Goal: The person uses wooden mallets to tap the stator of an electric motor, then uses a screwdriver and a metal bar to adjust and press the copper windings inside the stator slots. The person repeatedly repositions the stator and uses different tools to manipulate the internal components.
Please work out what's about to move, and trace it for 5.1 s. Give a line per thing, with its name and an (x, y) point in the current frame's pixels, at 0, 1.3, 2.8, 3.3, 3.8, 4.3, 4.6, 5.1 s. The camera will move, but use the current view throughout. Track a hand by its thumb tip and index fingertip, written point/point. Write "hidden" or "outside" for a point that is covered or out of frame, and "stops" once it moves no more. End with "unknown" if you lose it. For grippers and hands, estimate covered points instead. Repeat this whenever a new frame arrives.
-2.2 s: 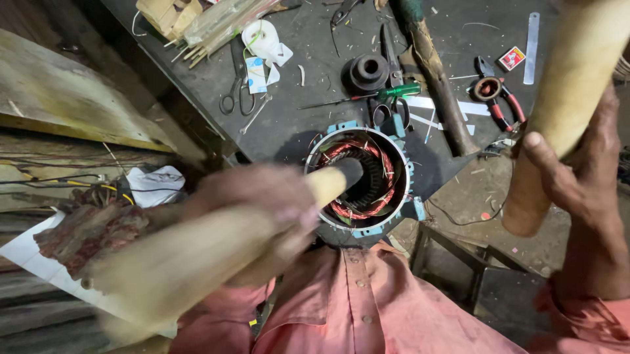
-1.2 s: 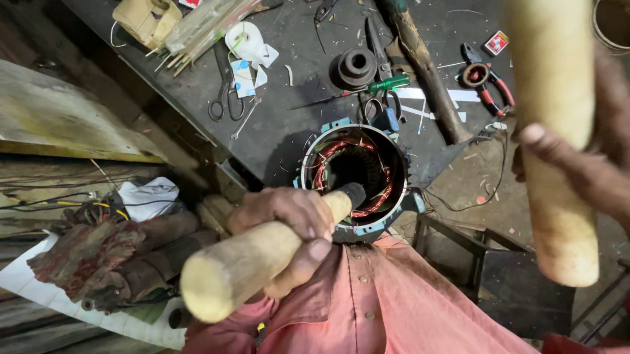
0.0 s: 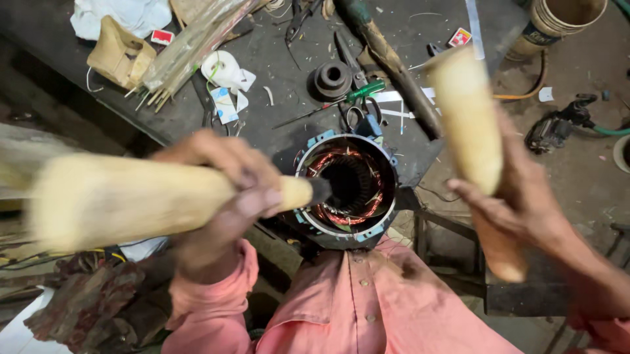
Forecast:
wooden mallet stick with black tip: (212, 197) (282, 201) (300, 233) (297, 196) (293, 165) (304, 178) (305, 149) (292, 140)
thick plain wooden mallet club: (479, 167) (442, 149) (480, 101) (527, 106) (477, 179) (419, 243) (524, 185) (440, 213)
left hand: (264, 191)/(247, 187) (310, 203)/(289, 176) (329, 236)/(315, 227) (331, 208)/(323, 192) (338, 176)/(329, 170) (337, 194)/(331, 183) (326, 181)/(323, 168) (311, 158)/(307, 153)
right hand: (452, 187)/(481, 111) (411, 143)/(435, 133) (455, 120)/(472, 80) (491, 116)/(506, 62) (451, 187)/(455, 110) (379, 239)/(380, 165) (501, 172)/(538, 119) (411, 213)/(435, 139)

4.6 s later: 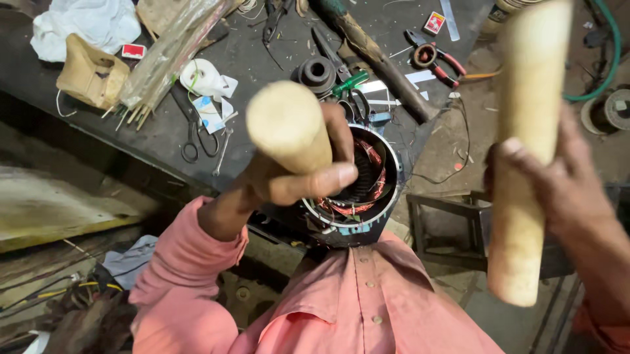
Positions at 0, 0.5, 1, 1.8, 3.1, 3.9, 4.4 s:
wooden mallet stick with black tip: (305, 148) (292, 140) (244, 140) (237, 85) (235, 94) stops
thick plain wooden mallet club: (525, 157) (446, 195) (439, 194) (353, 73) (340, 63) stops
blue motor stator with copper windings: (348, 180) (348, 180) (348, 180) (348, 180) (336, 183) stops
left hand: (341, 177)/(335, 164) (324, 155)/(318, 151) (239, 129)/(247, 112) (247, 15)/(222, 23) (300, 155)/(299, 150) (289, 144)/(289, 142) (291, 143)/(292, 144)
right hand: (501, 147)/(529, 91) (418, 199)/(432, 122) (412, 203)/(425, 126) (333, 74)/(330, 25) (322, 147)/(316, 140) (327, 146)/(321, 145) (322, 147)/(312, 141)

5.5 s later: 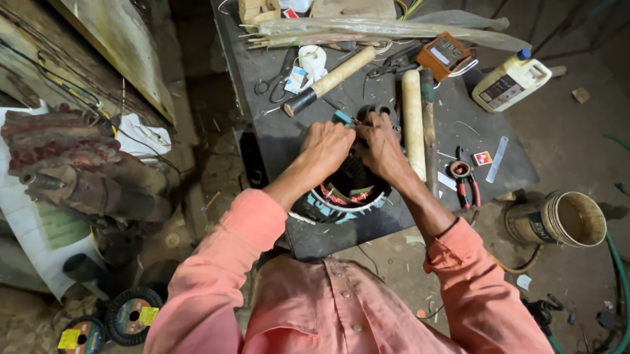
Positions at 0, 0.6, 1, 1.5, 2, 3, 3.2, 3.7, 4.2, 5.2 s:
blue motor stator with copper windings: (346, 177) (340, 176) (338, 175) (344, 172) (354, 188) (348, 178) (346, 177) (344, 177) (350, 177) (353, 182)
left hand: (346, 137)/(345, 140) (326, 141)/(339, 136) (323, 141)/(336, 130) (299, 164)/(299, 143) (303, 154)/(317, 139) (349, 136)/(347, 135) (348, 138)/(344, 135) (344, 135)/(341, 135) (348, 134)/(343, 135) (352, 141)/(350, 139)
right hand: (358, 149)/(355, 133) (353, 147)/(351, 136) (356, 138)/(357, 129) (409, 120)/(371, 129) (402, 135)/(376, 140) (360, 151)/(365, 143) (366, 152)/(364, 145) (358, 146)/(361, 133) (370, 156)/(362, 152) (364, 157)/(368, 146)

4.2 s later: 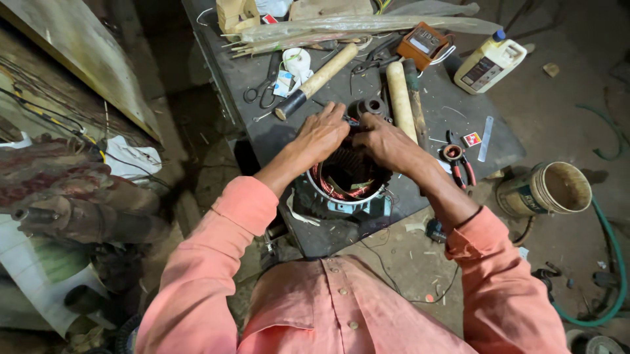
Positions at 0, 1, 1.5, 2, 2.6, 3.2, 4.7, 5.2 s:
metal tool drawer: hidden hidden hidden hidden hidden (260, 146) (260, 204) (242, 203)
left hand: (341, 132)/(336, 133) (345, 138)/(343, 137) (335, 139)/(337, 137) (340, 141)/(337, 141) (333, 149)/(339, 138) (330, 148)/(332, 137) (244, 191)/(252, 197) (216, 213)/(223, 216)
right hand: (365, 151)/(357, 148) (359, 152)/(362, 141) (358, 149)/(360, 139) (359, 148)/(357, 142) (450, 154)/(449, 153) (386, 150)/(385, 139) (335, 197)/(356, 198) (333, 201)/(354, 200)

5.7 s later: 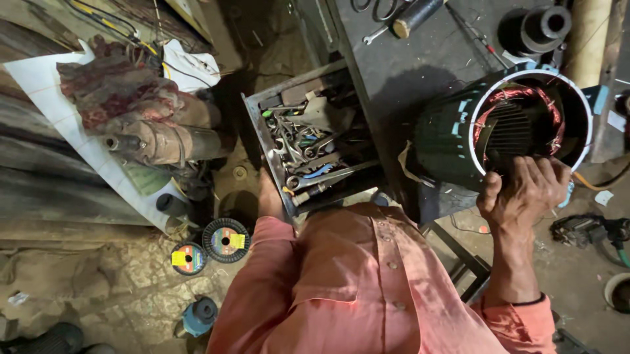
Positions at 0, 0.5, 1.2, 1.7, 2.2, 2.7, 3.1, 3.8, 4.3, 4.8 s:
small green-handled tool: hidden hidden hidden hidden hidden hidden hidden (339, 162) outside outside
blue-handled hand tool: (318, 172) (318, 172) (318, 172) (326, 172) (322, 133) (326, 128) stops
left hand: (273, 157)/(278, 155) (283, 137)/(285, 122) (305, 158)/(302, 139) (312, 177)/(307, 159) (303, 138)/(304, 134) (326, 147)/(324, 128) (356, 166)/(356, 165) (344, 168)/(340, 166) outside (239, 135)/(233, 134)
right hand: (494, 168)/(510, 179) (489, 169)/(507, 181) (487, 166)/(504, 178) (500, 170)/(513, 186) (502, 170)/(515, 179) (500, 167)/(515, 182) (491, 165)/(509, 176) (474, 159)/(497, 157) (473, 157)/(497, 156) (473, 160)/(498, 151)

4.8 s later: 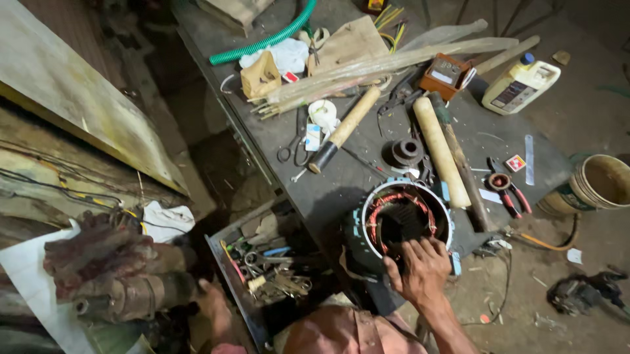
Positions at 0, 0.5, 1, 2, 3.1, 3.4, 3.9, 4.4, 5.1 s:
metal tool drawer: (268, 273) (257, 246) (270, 247) hidden hidden hidden hidden hidden hidden
left hand: (207, 276)/(202, 276) (274, 251)/(274, 253) (291, 246)/(291, 247) (374, 207)/(375, 190) (394, 212)/(396, 188) (372, 209)/(379, 186) (362, 212)/(359, 194) (369, 183)/(381, 175) (382, 187)/(382, 175)
right hand: (386, 256)/(402, 244) (378, 265)/(398, 252) (378, 269)/(400, 256) (403, 219)/(410, 197) (407, 209)/(405, 191) (432, 196)/(430, 185) (449, 179)/(428, 173) (468, 214)/(454, 210) (409, 201)/(399, 184)

